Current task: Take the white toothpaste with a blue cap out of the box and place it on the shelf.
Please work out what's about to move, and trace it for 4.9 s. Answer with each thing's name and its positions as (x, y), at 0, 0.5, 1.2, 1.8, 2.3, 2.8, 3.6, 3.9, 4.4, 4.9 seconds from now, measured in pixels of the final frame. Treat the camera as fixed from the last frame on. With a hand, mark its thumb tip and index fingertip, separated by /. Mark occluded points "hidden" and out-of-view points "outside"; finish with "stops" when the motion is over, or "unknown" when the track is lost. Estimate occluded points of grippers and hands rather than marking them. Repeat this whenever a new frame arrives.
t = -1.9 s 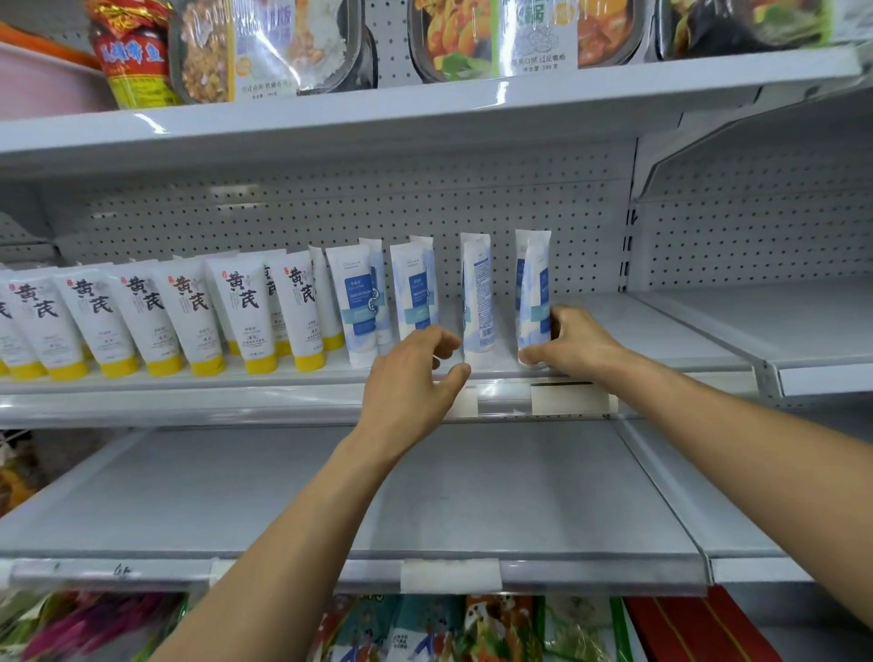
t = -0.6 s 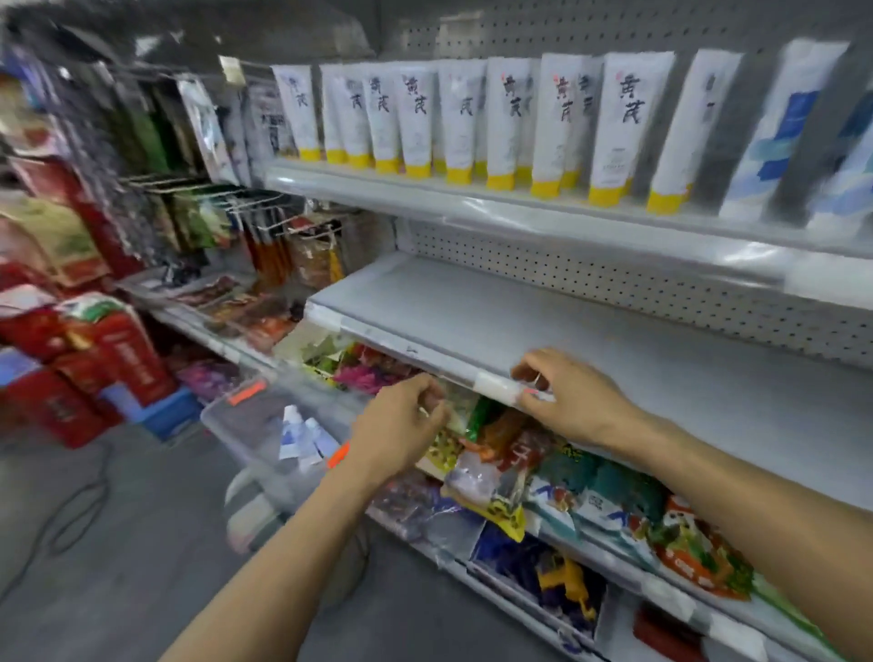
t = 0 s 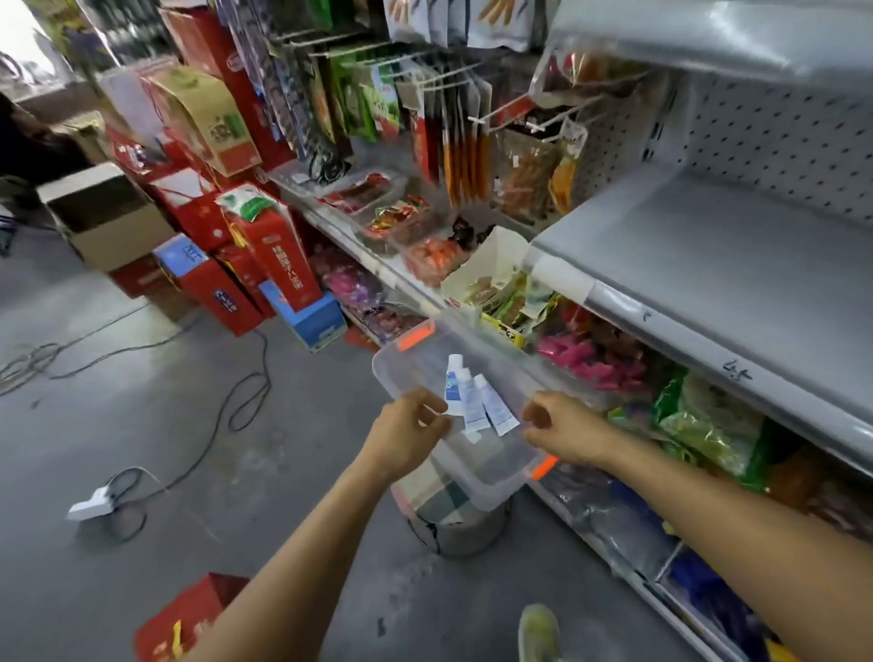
white and blue toothpaste tube: (471, 400) (471, 400) (458, 416) (477, 401) (633, 424) outside hidden hidden hidden hidden
white and blue toothpaste tube: (495, 405) (495, 405) (477, 422) (524, 412) (773, 512) hidden hidden hidden hidden hidden
left hand: (452, 417)/(448, 412) (461, 379)/(449, 374) (467, 387)/(451, 382) (471, 404)/(463, 418) (722, 441)/(690, 460) outside unknown
right hand: (522, 434)/(524, 422) (490, 388)/(495, 392) (462, 408)/(476, 406) (524, 412)/(540, 404) (757, 530)/(796, 515) unknown

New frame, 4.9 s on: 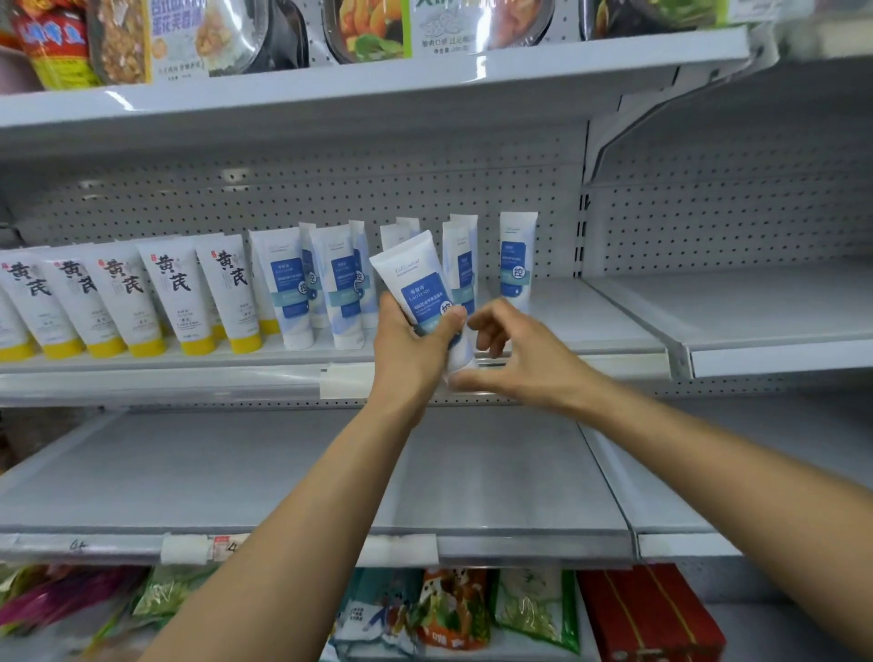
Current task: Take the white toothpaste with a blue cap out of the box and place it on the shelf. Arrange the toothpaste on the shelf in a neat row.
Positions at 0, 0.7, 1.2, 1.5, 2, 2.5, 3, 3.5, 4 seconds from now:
white and blue toothpaste tube: (424, 298) (526, 261) (521, 277) stops
left hand: (460, 309)/(428, 294) (463, 340)/(447, 310) (458, 347)/(448, 325) (435, 387)/(428, 373) (186, 607)/(186, 590) outside outside outside outside
right hand: (446, 380)/(469, 331) (506, 308)/(522, 281) (506, 326)/(520, 302) (526, 332)/(529, 312) (254, 559)/(254, 526) outside outside outside outside

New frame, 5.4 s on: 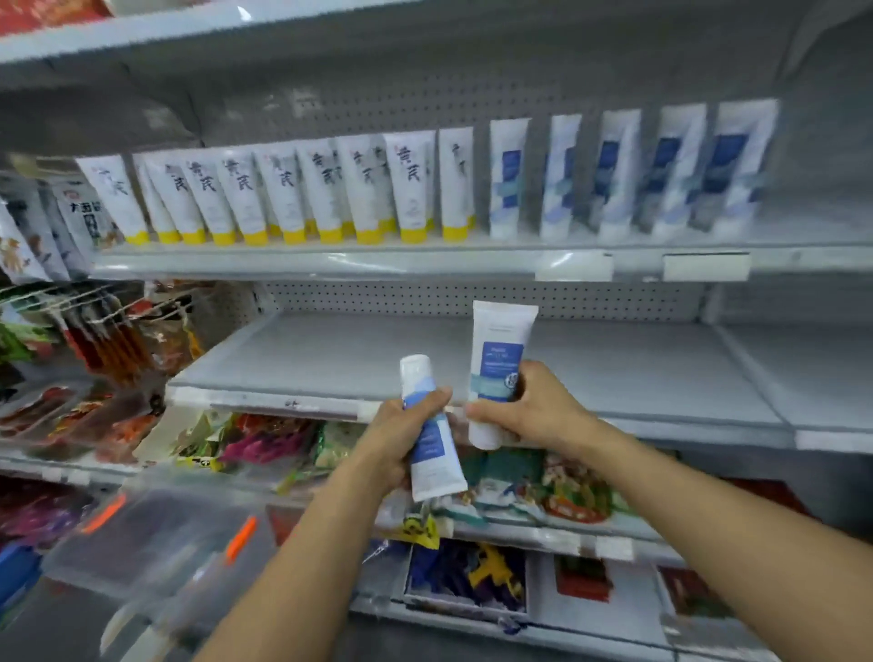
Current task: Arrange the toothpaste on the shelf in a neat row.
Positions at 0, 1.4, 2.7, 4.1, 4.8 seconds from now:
white and blue toothpaste tube: (430, 430) (730, 253) outside (843, 167) (843, 167)
white and blue toothpaste tube: (719, 164) hidden hidden (755, 142) (751, 146)
white and blue toothpaste tube: (498, 371) (806, 162) (853, 144) (795, 151) (790, 149)
left hand: (456, 396)/(447, 411) (775, 234)/(754, 216) outside (755, 118)/(746, 121) (750, 121)/(740, 121)
right hand: (465, 409)/(474, 397) (782, 198)/(788, 181) (866, 167)/(872, 134) (803, 113)/(798, 119) (796, 119)/(792, 118)

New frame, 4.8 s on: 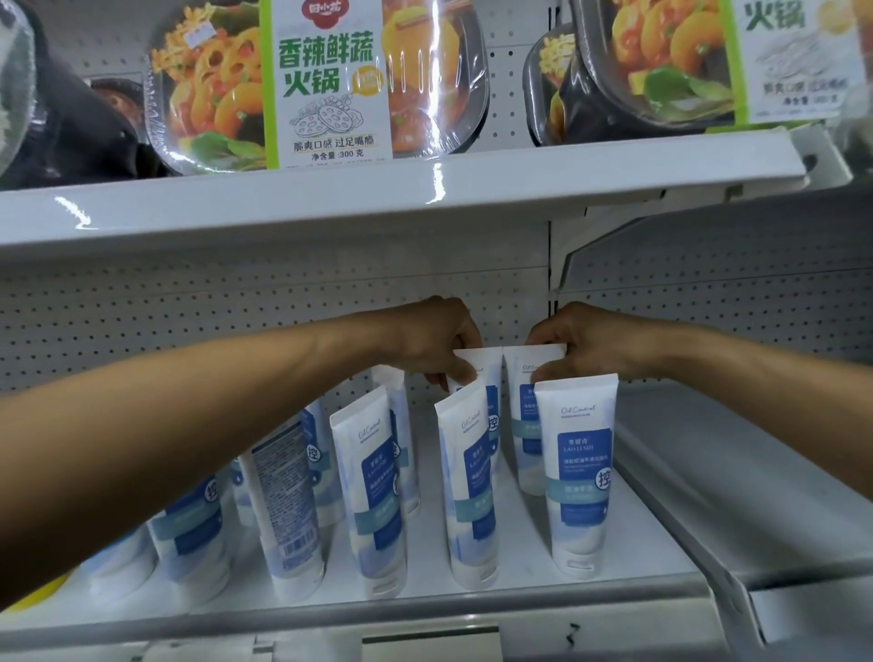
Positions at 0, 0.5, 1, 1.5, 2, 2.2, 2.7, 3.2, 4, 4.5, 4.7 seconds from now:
white and blue toothpaste tube: (486, 407) (487, 409) (481, 394) (461, 395) (458, 401) (457, 403) (458, 402) (461, 400) (468, 412) stops
white and blue toothpaste tube: (400, 430) (400, 430) (400, 430) (398, 421) (408, 421) (411, 422) stops
white and blue toothpaste tube: (321, 455) (321, 455) (321, 455) (321, 455) (321, 455) (321, 455) (321, 455) (321, 455) (311, 426) (339, 431) (343, 428)
left hand: (478, 373)/(476, 365) (476, 375)/(476, 367) (438, 319)/(454, 311) (399, 396)/(408, 394) (417, 384)/(422, 377) (418, 383)/(424, 375) (416, 392)/(424, 380) (419, 392)/(426, 381) (290, 409)/(336, 397) (349, 397)/(354, 389) (356, 396)/(361, 389)
right hand: (526, 376)/(526, 372) (528, 374)/(527, 370) (522, 372)/(517, 362) (448, 391)/(457, 386) (446, 390)/(453, 390) (447, 390)/(452, 390) (448, 395)/(451, 387) (454, 401)/(452, 388) (400, 394)/(398, 381) (392, 398)/(394, 391) (393, 397)/(397, 392)

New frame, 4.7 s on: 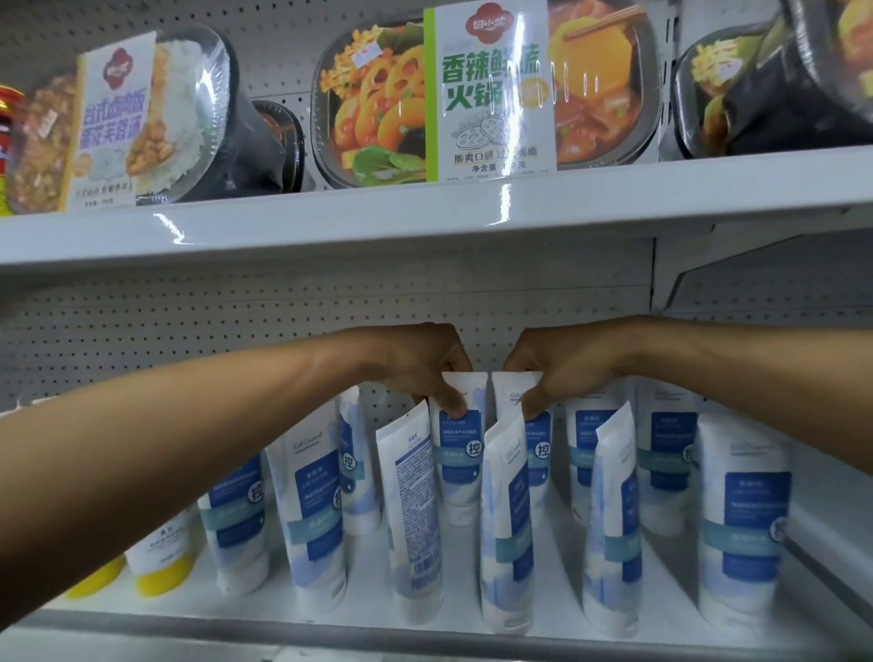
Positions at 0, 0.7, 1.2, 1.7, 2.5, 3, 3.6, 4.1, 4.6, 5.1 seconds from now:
white and blue toothpaste tube: (612, 521) (612, 521) (612, 521) (612, 521) (612, 521) (612, 521) (612, 521) (612, 521) (612, 521) (610, 493)
white and blue toothpaste tube: (745, 523) (745, 523) (745, 523) (745, 523) (745, 523) (745, 523) (745, 523) (745, 523) (745, 523) (732, 505)
white and blue toothpaste tube: (461, 445) (460, 446) (455, 440) stops
white and blue toothpaste tube: (356, 459) (356, 459) (349, 451) (377, 444) (383, 442) (376, 441) (369, 444) (386, 429) stops
white and blue toothpaste tube: (280, 442) (280, 442) (280, 442) (280, 442) (280, 442) (310, 441) (327, 440) (332, 419) stops
left hand: (468, 412)/(471, 406) (355, 346)/(396, 340) (357, 414)/(368, 412) (399, 405)/(403, 404) unknown
right hand: (508, 416)/(511, 411) (505, 372)/(493, 359) (440, 396)/(435, 386) (437, 403)/(434, 402) (391, 377)/(395, 369) (369, 405)/(374, 403) (368, 407)/(370, 402) (380, 340)/(377, 327) (665, 351)/(644, 297) (718, 601)/(759, 505)

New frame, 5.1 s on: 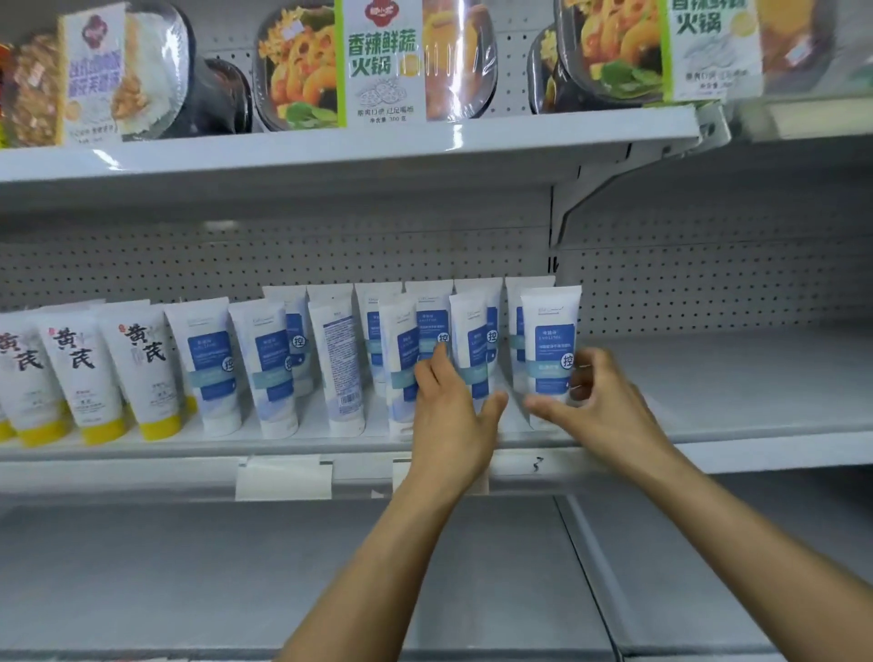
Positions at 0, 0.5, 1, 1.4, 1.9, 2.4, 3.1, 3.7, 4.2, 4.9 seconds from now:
white and blue toothpaste tube: (207, 364) (207, 364) (207, 364) (207, 364) (207, 364) (207, 364) (207, 364) (212, 356) (239, 357) (250, 360)
white and blue toothpaste tube: (267, 367) (267, 367) (267, 367) (267, 367) (267, 367) (267, 367) (267, 367) (270, 366) (278, 360) (294, 364)
white and blue toothpaste tube: (338, 366) (338, 366) (338, 366) (338, 366) (347, 358) (359, 359) (366, 356) stops
white and blue toothpaste tube: (400, 364) (400, 364) (400, 364) (400, 364) (403, 357) (414, 359) (424, 357) stops
white and blue toothpaste tube: (472, 348) (490, 349) stops
left hand: (503, 392)/(448, 339) (511, 395)/(486, 355) (529, 419)/(490, 355) (348, 410)/(304, 363) (368, 417)/(350, 368) (378, 411)/(356, 370) (393, 412)/(358, 369) (225, 395)/(185, 356) (253, 405)/(238, 366) (266, 412)/(247, 375)
right hand: (522, 397)/(565, 351) (525, 405)/(551, 383) (531, 403)/(573, 365) (426, 420)/(441, 361) (378, 408)/(416, 354) (393, 403)/(428, 378) (403, 406)/(444, 375) (261, 404)/(302, 356) (257, 397)/(303, 368) (279, 403)/(319, 380)

